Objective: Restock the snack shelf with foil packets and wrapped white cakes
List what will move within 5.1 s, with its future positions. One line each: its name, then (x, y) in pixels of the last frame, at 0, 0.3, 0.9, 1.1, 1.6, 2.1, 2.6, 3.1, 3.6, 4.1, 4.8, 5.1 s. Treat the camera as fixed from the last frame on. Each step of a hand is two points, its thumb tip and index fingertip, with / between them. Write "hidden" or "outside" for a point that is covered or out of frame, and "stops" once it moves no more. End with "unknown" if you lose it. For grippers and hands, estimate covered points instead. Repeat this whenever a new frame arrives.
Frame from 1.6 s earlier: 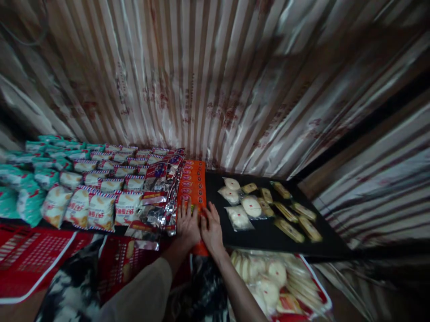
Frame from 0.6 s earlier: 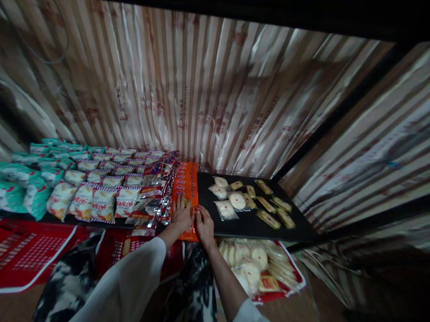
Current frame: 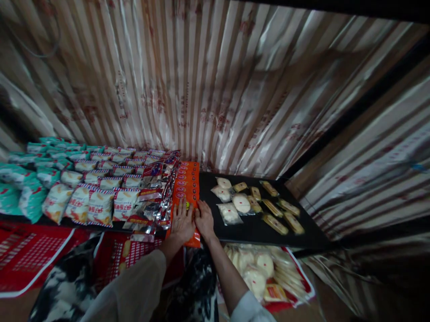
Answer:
wrapped round white cake: (230, 214) (230, 214) (230, 214) (230, 214) (226, 212) (229, 213) (235, 229) (217, 223) (212, 196) (212, 173) (207, 170) (207, 168)
left hand: (193, 218)/(192, 203) (195, 216)/(192, 202) (198, 254)/(203, 235) (196, 264)/(202, 248) (214, 292)/(223, 272) (213, 296)/(224, 280) (223, 243)/(214, 226) (218, 228)/(213, 224) (210, 203)/(205, 197) (211, 187)/(211, 177) (209, 183)/(211, 175) (201, 189)/(203, 182)
right hand: (197, 209)/(195, 201) (199, 209)/(198, 201) (202, 209)/(200, 203) (202, 210)/(198, 205) (220, 223)/(224, 213) (231, 220)/(229, 212) (248, 225)/(243, 229) (231, 225)/(226, 220) (215, 195)/(218, 190) unknown

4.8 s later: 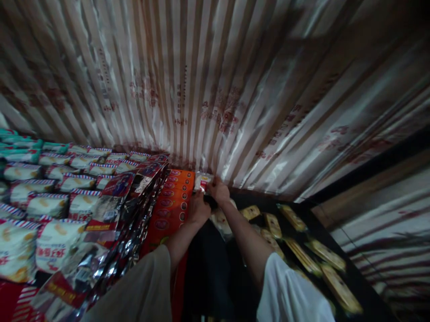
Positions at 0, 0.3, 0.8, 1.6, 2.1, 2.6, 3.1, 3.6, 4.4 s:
orange snack packets: (169, 217) (169, 217) (172, 225) (174, 227) (173, 226) (175, 224) stops
left hand: (204, 205)/(208, 192) (190, 217)/(195, 204) (175, 229)/(172, 213) (174, 223)/(169, 208) stops
right hand: (208, 182)/(212, 179) (204, 191)/(202, 184) (191, 216)/(186, 206) (197, 215)/(198, 206) (193, 216)/(195, 207) (194, 197)/(190, 192) (195, 188)/(192, 185) (194, 182)/(195, 181) (196, 183)/(195, 182)

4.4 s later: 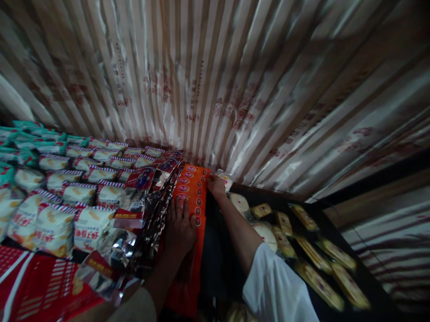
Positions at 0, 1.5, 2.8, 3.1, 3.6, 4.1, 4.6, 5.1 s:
orange snack packets: (188, 216) (187, 216) (184, 215) (184, 215) (184, 215) (183, 214) (183, 214) (181, 210)
left hand: (193, 216)/(187, 200) (193, 214)/(187, 199) (192, 211)/(190, 199) (194, 223)/(191, 206) (192, 232)/(191, 213) (192, 232)/(188, 213) (195, 233)/(188, 217) (211, 222)/(209, 208)
right hand: (209, 179)/(207, 179) (206, 212)/(208, 202) (209, 230)/(205, 218) (211, 230)/(206, 219) (212, 231)/(204, 221) (212, 231)/(204, 221) (215, 230)/(209, 220) (229, 200)/(225, 194)

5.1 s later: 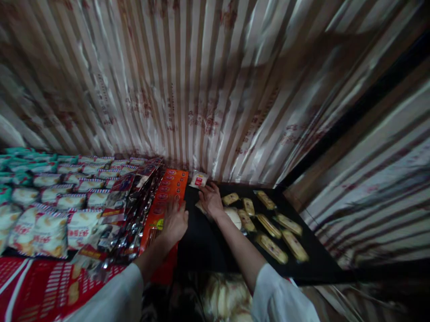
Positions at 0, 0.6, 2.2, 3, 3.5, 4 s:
wrapped round white cake: (211, 194) (211, 194) (216, 210) (201, 192) (198, 185) (196, 184)
left hand: (185, 211)/(184, 201) (192, 215)/(191, 205) (200, 208)/(195, 199) unknown
right hand: (201, 192)/(199, 188) (209, 198)/(212, 193) (227, 203)/(224, 205) (208, 192)/(206, 192) (205, 188)/(206, 186) (202, 187)/(203, 182)

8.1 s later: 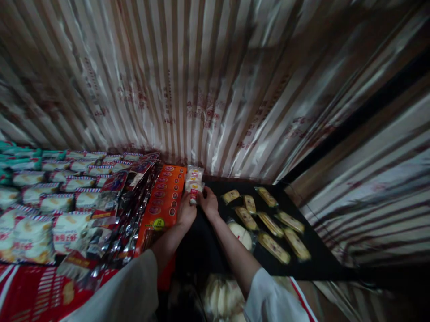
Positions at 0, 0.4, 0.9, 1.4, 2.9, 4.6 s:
wrapped round white cake: (240, 236) (238, 243) (221, 257) (212, 249) (194, 201) (192, 199)
left hand: (191, 204)/(194, 194) (200, 225)/(205, 220) (206, 257)/(210, 249) (203, 255)/(205, 248) (191, 225)/(195, 208) outside
right hand: (200, 192)/(201, 187) (224, 237)/(225, 225) (234, 282)/(223, 259) (224, 257)/(218, 244) (199, 205)/(200, 204) (250, 296)/(255, 281)

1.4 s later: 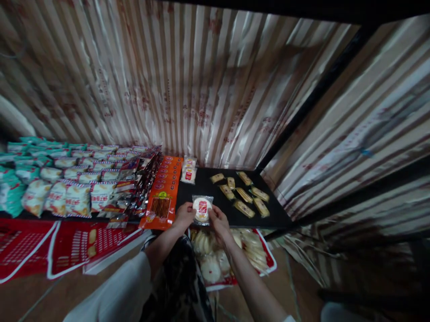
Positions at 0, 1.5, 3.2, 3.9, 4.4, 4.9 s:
wrapped round white cake: (202, 208) (189, 182) stops
wrapped round white cake: hidden hidden (212, 270) (223, 265) (224, 236) (205, 230)
left hand: (195, 210)/(197, 207) (187, 195)/(190, 185) (205, 263)/(206, 261) (215, 261)/(217, 263) (218, 241)/(219, 239) (198, 227)/(202, 223)
right hand: (208, 207)/(205, 204) (193, 184)/(194, 184) (227, 240)/(232, 233) unknown

